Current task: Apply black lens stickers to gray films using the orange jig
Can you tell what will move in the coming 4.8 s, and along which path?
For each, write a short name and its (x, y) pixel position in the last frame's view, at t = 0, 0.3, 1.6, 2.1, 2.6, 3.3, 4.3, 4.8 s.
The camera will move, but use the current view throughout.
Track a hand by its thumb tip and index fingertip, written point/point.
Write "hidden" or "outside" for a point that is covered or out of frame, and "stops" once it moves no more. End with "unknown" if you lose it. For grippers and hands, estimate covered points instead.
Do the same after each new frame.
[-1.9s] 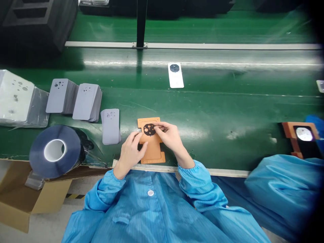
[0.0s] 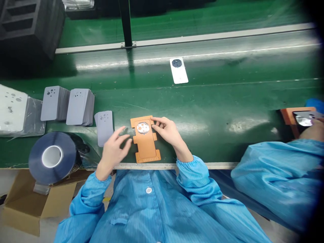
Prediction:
gray and white phone back film: (77, 107) (77, 104) (145, 136) (144, 138) (143, 138) (143, 141) (141, 155) (140, 158)
left hand: (128, 138)/(129, 135) (94, 123)/(77, 110) (148, 161)/(150, 149) (148, 161)/(150, 150) (148, 161)/(150, 150) (147, 161)/(148, 150) (141, 171)/(143, 170) (138, 165)/(140, 163)
right hand: (152, 125)/(149, 119) (157, 127)/(155, 120) (152, 133)/(147, 117) (150, 133)/(145, 121) (145, 130)/(144, 119) (136, 131)/(133, 130) (148, 148)/(141, 150) (149, 158)/(140, 159)

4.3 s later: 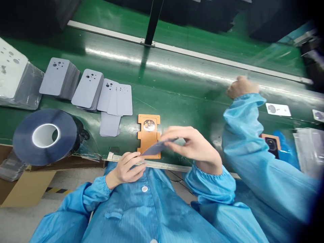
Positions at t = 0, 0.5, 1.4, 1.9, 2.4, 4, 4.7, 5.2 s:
gray and white phone back film: (153, 149) (152, 151) (157, 136) (153, 135) (159, 138) (155, 74) (155, 77) (155, 77)
left hand: (143, 166)/(146, 165) (141, 160)/(144, 158) (142, 157)/(149, 152) (143, 156)/(149, 152) (145, 158)/(149, 152) (93, 139)/(96, 137) (105, 111)/(103, 111) (117, 107)/(116, 108)
right hand: (165, 144)/(157, 144) (165, 152)/(155, 152) (155, 126)/(150, 120) (150, 133)/(144, 122) (151, 134)/(151, 122) (167, 83)/(168, 79) (119, 108)/(127, 104) (120, 107)/(124, 101)

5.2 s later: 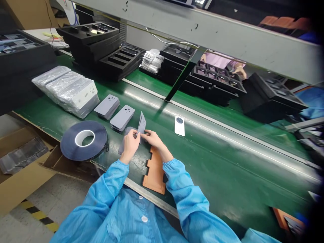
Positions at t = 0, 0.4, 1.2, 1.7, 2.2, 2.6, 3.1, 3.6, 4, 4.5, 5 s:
blue sticker tape roll: (85, 139) (85, 139) (85, 139) (85, 139) (86, 136) (80, 131) stops
black round lens sticker: hidden hidden hidden hidden hidden (107, 145) (118, 151) (112, 150) (112, 151) (155, 160) (163, 155)
small bunch of gray films: (141, 124) (134, 139) (135, 140) (136, 138) stops
left hand: (140, 134)/(138, 134) (127, 144)/(124, 147) (135, 155)/(129, 138) (107, 154)/(107, 156) (82, 148)/(62, 143) (69, 138)/(52, 126) (115, 158)/(116, 154) (107, 155)/(109, 154) (105, 153)/(105, 153) (142, 158)/(142, 161) (151, 161)/(155, 156)
right hand: (140, 134)/(143, 131) (139, 137)/(147, 124) (138, 134)/(137, 126) (129, 142)/(128, 138) (89, 156)/(108, 133) (107, 150)/(105, 139) (120, 160)/(115, 154) (121, 159)/(115, 153) (119, 156)/(119, 150) (157, 158)/(156, 155) (164, 155)/(164, 153)

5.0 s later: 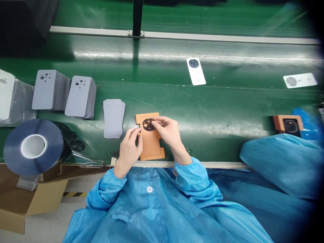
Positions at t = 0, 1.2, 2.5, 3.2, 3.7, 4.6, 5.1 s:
gray and white phone back film: (113, 119) (113, 119) (119, 118) (151, 136) (150, 137) (135, 141) (125, 131)
left hand: (139, 136)/(142, 129) (140, 136)/(147, 126) (111, 132)/(105, 131) (150, 158)/(152, 145) (150, 158)/(151, 145) (133, 141)/(131, 135) (121, 136)/(118, 128)
right hand: (152, 122)/(151, 120) (153, 122)/(148, 119) (160, 121)/(157, 115) (161, 131)/(156, 116) (144, 139)/(143, 125) (147, 145)/(143, 136) (139, 139)/(135, 127)

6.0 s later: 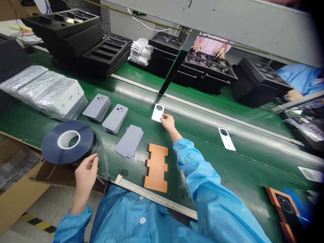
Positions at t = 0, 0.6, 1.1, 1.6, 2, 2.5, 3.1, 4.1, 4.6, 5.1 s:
black round lens sticker: hidden (106, 149) (105, 151) (106, 156) (146, 161) (158, 157) (159, 154) stops
gray and white phone back film: (158, 113) (167, 115) stops
left hand: (98, 157)/(97, 154) (108, 152)/(107, 148) (102, 153)/(104, 152) (100, 160)/(100, 161) (141, 161)/(140, 162) (147, 159)/(149, 156) (151, 163)/(154, 156) (152, 161)/(156, 158) (153, 163)/(156, 157) (152, 164)/(155, 157)
right hand: (162, 119)/(161, 116) (111, 153)/(108, 156) (113, 153)/(105, 152) (116, 153)/(113, 148) (153, 158)/(148, 155) (163, 158)/(161, 154) (164, 155)/(161, 152) (164, 155)/(160, 151) (166, 158)/(160, 151) (167, 162)/(162, 157)

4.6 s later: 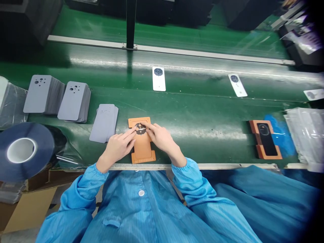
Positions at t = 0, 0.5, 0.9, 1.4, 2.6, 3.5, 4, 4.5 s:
gray and white phone back film: (103, 123) (103, 123) (103, 123) (103, 123) (103, 122) (142, 139) stops
left hand: (134, 140)/(137, 132) (134, 141)/(136, 132) (135, 139)/(138, 131) (134, 140)/(139, 131) (98, 134)/(89, 132) (142, 160)/(146, 148) (141, 160)/(145, 149) (141, 160)/(143, 149)
right hand: (148, 129)/(141, 123) (150, 133)/(144, 129) (151, 132)/(144, 130) (148, 130)/(144, 128) (156, 132)/(154, 132) (149, 130)/(145, 118) (146, 131)/(143, 119) (140, 138)/(138, 127)

